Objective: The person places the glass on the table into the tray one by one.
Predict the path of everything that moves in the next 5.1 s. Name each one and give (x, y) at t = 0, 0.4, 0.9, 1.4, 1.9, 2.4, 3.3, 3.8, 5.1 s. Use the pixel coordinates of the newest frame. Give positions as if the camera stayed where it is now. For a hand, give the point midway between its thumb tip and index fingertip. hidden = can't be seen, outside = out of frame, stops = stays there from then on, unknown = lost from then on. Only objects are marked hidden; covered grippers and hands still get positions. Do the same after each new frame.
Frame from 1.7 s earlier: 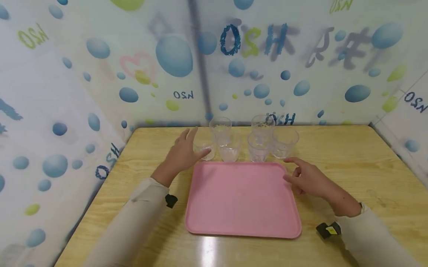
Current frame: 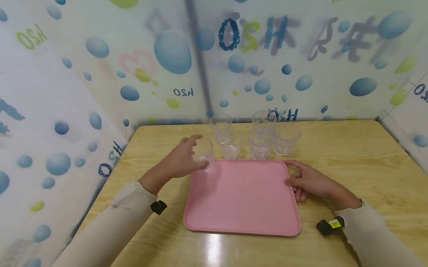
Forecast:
left hand: (202, 148) (202, 153) (203, 155) (203, 155) (206, 153) (216, 144) (233, 138) (235, 137) (235, 135)

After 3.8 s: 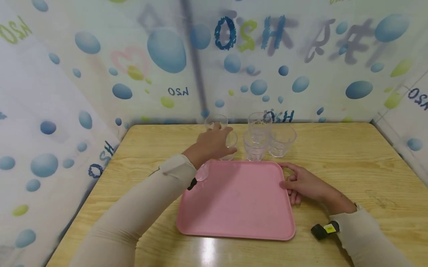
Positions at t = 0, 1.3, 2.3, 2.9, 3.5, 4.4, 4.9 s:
clear glass: (226, 145) (228, 143) (229, 156) (221, 176) (198, 190) (191, 196) (192, 196)
left hand: (231, 139) (231, 136) (232, 152) (226, 175) (204, 189) (196, 191) (196, 191)

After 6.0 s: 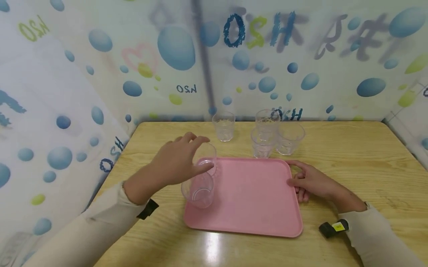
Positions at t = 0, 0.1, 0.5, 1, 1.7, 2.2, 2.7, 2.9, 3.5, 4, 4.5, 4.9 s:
clear glass: (224, 127) (224, 127) (224, 127) (224, 127) (226, 126) (226, 126) (226, 129) (226, 131) (227, 135) (233, 145) (237, 156) (235, 161)
left hand: (207, 154) (210, 147) (220, 126) (227, 116) (230, 122) (230, 122) (230, 125) (228, 127) (232, 129) (236, 140) (240, 154) (239, 158)

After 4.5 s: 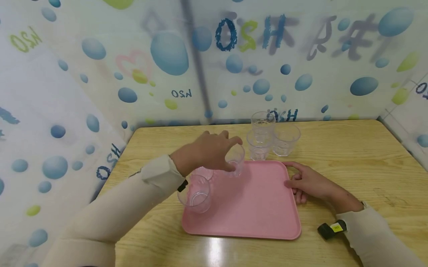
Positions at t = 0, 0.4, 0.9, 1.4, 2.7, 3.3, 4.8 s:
left hand: (235, 157) (234, 161) (233, 162) (233, 161) (188, 160) (196, 170) (197, 167)
right hand: (278, 173) (278, 173) (278, 173) (278, 173) (279, 173) (279, 173) (284, 133)

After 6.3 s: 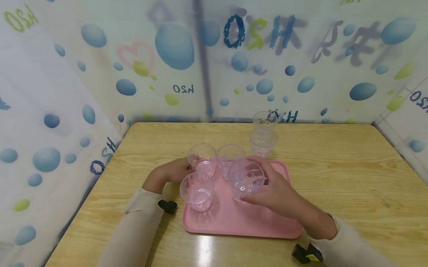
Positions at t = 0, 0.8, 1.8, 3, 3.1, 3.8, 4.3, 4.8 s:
clear glass: (245, 179) (233, 191) stops
clear glass: (262, 145) (262, 145) (262, 145) (262, 144) (262, 144) (262, 143) (264, 149) (263, 159)
right hand: (240, 177) (227, 189) (237, 173) (261, 138) (261, 138) (260, 138) (263, 143) (261, 154)

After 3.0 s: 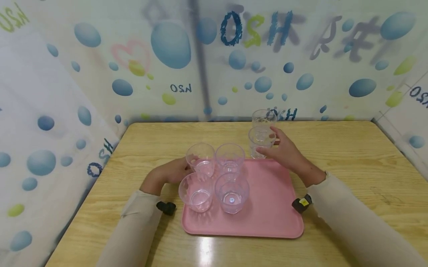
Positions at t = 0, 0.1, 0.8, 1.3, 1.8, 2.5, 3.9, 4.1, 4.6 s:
clear glass: (261, 143) (261, 143) (261, 142) (264, 148) (262, 158) (260, 162) stops
right hand: (260, 137) (260, 137) (259, 137) (262, 142) (261, 153) (258, 158) (270, 129) (271, 122) (265, 116)

